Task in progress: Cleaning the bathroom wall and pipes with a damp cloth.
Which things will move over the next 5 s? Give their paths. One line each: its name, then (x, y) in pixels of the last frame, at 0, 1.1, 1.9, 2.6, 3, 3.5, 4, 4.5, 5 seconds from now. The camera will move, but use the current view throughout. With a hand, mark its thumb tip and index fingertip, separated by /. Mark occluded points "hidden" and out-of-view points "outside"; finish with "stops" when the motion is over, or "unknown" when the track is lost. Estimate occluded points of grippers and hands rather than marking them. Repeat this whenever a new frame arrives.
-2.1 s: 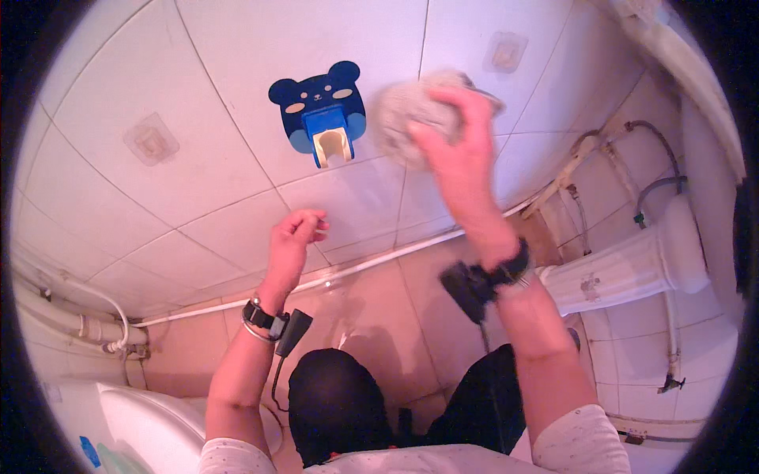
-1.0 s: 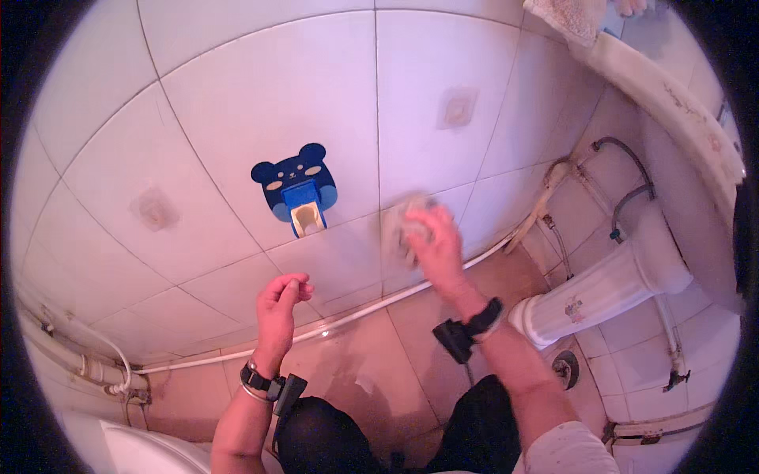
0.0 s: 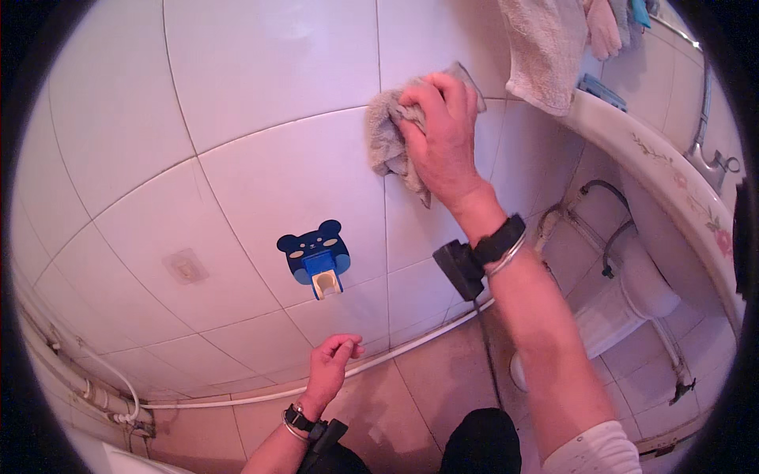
grey cleaning cloth: (406, 126) (383, 271) (266, 132) (390, 166) (504, 151) (413, 132) (535, 145) (474, 227) (545, 141)
left hand: (348, 339)/(356, 337) (355, 345)/(362, 342) (371, 350)/(378, 349) (365, 350)/(373, 350) (350, 357)/(358, 356) (356, 359)/(362, 359) (341, 361)/(347, 362) (345, 358)/(350, 358) (347, 330)/(356, 302)
right hand: (411, 118)/(410, 97) (398, 261)/(380, 251) (270, 119)/(231, 112) (397, 171)/(414, 130) (504, 142)/(511, 117) (423, 134)/(428, 98) (537, 133)/(537, 125) (471, 213)/(500, 202) (548, 125)/(558, 116)

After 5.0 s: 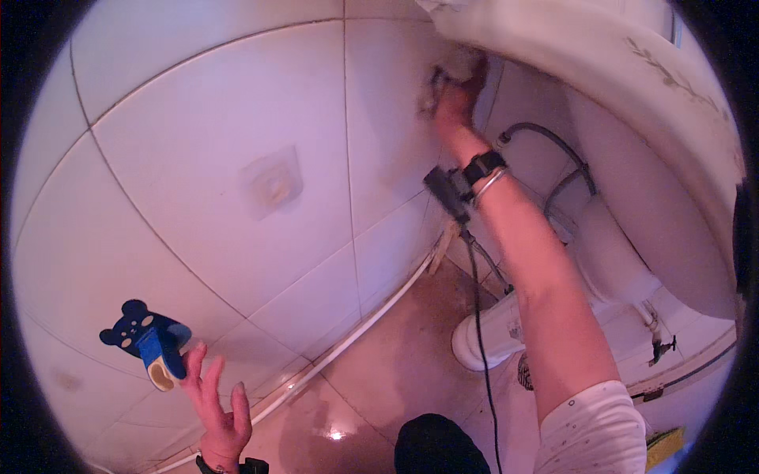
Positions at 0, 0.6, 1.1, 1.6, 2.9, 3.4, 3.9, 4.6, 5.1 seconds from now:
grey cleaning cloth: (447, 79) (445, 163) (410, 167) (388, 226) (241, 258) (203, 106) (294, 286) (338, 260) (349, 223)
left hand: (229, 392)/(220, 364) (229, 377)/(205, 338) (227, 370)/(208, 337) (233, 371)/(215, 334) (230, 374)/(213, 342) (228, 366)/(215, 340) (218, 367)/(205, 343) (203, 371)/(179, 346) (181, 382)/(156, 357)
right hand: (449, 58)/(464, 45) (444, 152)/(454, 145) (411, 153)/(438, 136) (388, 199)/(401, 191) (246, 273)/(256, 232) (232, 145)/(205, 74) (298, 296)/(298, 259) (326, 270)/(343, 235) (339, 223)/(364, 204)

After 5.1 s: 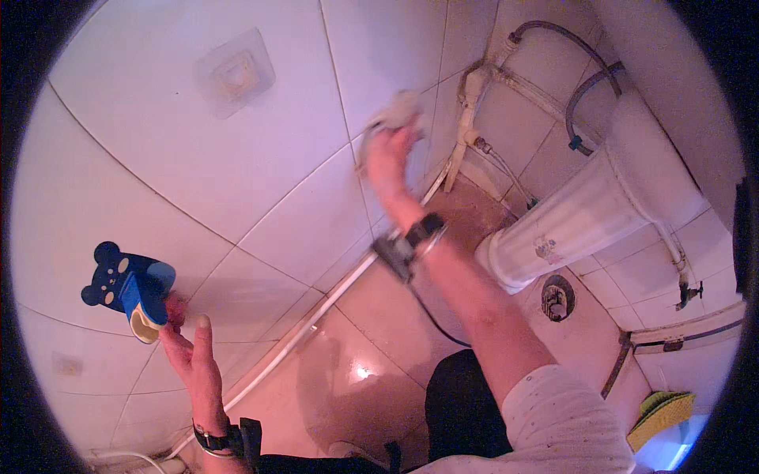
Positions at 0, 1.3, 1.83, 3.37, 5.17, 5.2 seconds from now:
grey cleaning cloth: (390, 124) (407, 170) (471, 131) (413, 228) (321, 265) (331, 266)
left hand: (200, 319)/(173, 296) (224, 309)/(194, 277) (204, 319)/(173, 291) (217, 307)/(185, 273) (234, 294)/(204, 262) (236, 293)/(207, 261)
right hand: (379, 125)/(406, 104) (416, 154)/(407, 149) (460, 137)/(478, 121) (397, 230)/(397, 232) (339, 244)/(339, 241) (341, 251)/(341, 248)

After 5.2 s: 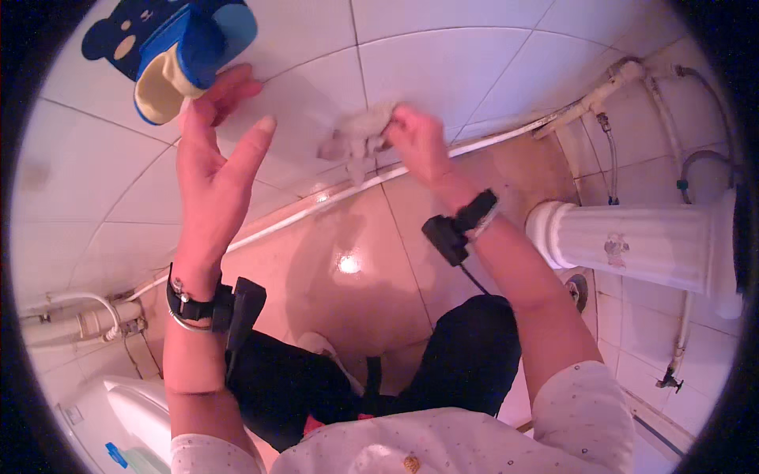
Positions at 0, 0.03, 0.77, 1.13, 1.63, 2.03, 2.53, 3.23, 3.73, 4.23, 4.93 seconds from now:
grey cleaning cloth: (362, 135) (369, 142) (432, 150) (303, 197) (444, 153) (420, 158) (390, 172) (338, 192) (447, 155) (411, 170) (410, 169)
left hand: (270, 121)/(245, 73) (272, 121)/(248, 74) (239, 166)/(235, 129) (245, 224)/(246, 215) (271, 243)/(270, 226) (276, 255)/(279, 231) (281, 267)/(278, 237) (284, 267)/(282, 237) (283, 272)/(280, 239) (277, 278)/(272, 243) (287, 273)/(278, 238)
right hand: (391, 120)/(390, 118) (388, 129)/(387, 127) (442, 140)/(443, 143) (316, 197)/(315, 201) (468, 147)/(468, 145) (425, 158)/(426, 160) (382, 181)/(389, 169) (337, 192)/(335, 191) (473, 146)/(468, 142) (421, 161)/(419, 161) (426, 166)/(430, 166)

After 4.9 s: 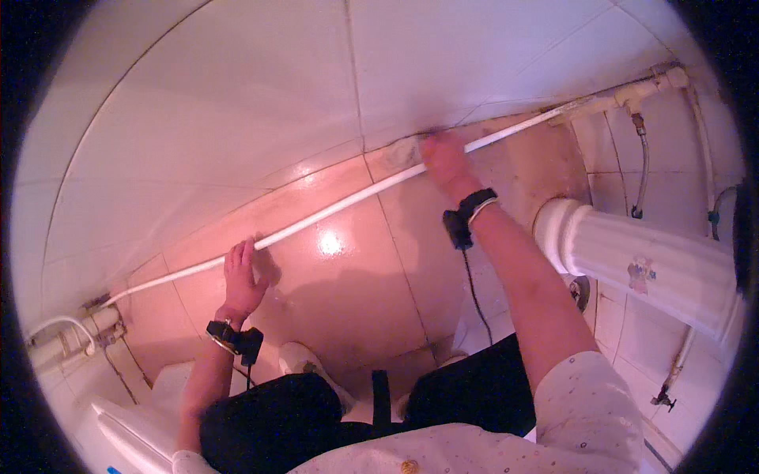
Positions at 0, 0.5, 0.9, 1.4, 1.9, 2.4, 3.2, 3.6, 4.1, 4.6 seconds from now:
grey cleaning cloth: (406, 150) (365, 156) (426, 159) (428, 162) (533, 130) (509, 115) (515, 118) (521, 112) (476, 141) (388, 156)
left hand: (263, 275)/(250, 236) (270, 268)/(254, 229) (265, 251)/(252, 232) (265, 253)/(258, 240) (257, 261)/(253, 247) (261, 268)/(254, 255) (259, 262)/(252, 249) (259, 267)/(253, 255) (264, 265)/(256, 253) (267, 261)/(258, 244)
right hand: (426, 148)/(430, 148) (382, 156)/(396, 157) (410, 135)/(431, 142) (394, 181)/(388, 174) (538, 120)/(544, 116) (505, 117)/(509, 118) (517, 119)/(518, 117) (518, 115)/(524, 114) (450, 136)/(452, 137) (383, 161)/(382, 155)

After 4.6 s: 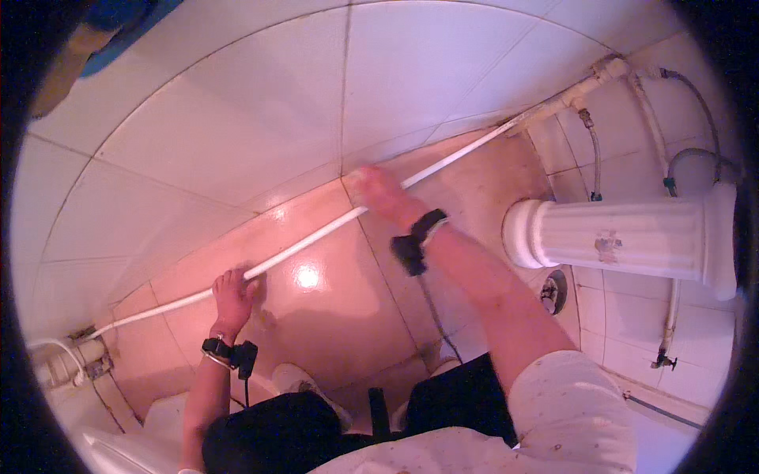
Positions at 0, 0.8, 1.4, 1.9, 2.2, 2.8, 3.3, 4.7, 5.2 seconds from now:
grey cleaning cloth: (359, 180) (312, 203) (295, 211) (282, 212) (247, 234) (180, 269) (179, 270) (132, 307) (189, 280)
left hand: (253, 287)/(243, 272) (262, 285)/(252, 267) (260, 275)/(249, 254) (313, 226)/(305, 211) (266, 247)/(260, 234) (199, 264)/(190, 267) (191, 267)/(181, 265) (134, 305)/(135, 307) (187, 278)/(190, 282)
right hand: (355, 184)/(354, 179) (304, 214)/(302, 209) (378, 197)/(372, 177) (577, 232)/(566, 204) (544, 283)/(527, 247) (462, 310)/(450, 279) (395, 272)/(378, 246) outside (258, 45)/(182, 24)

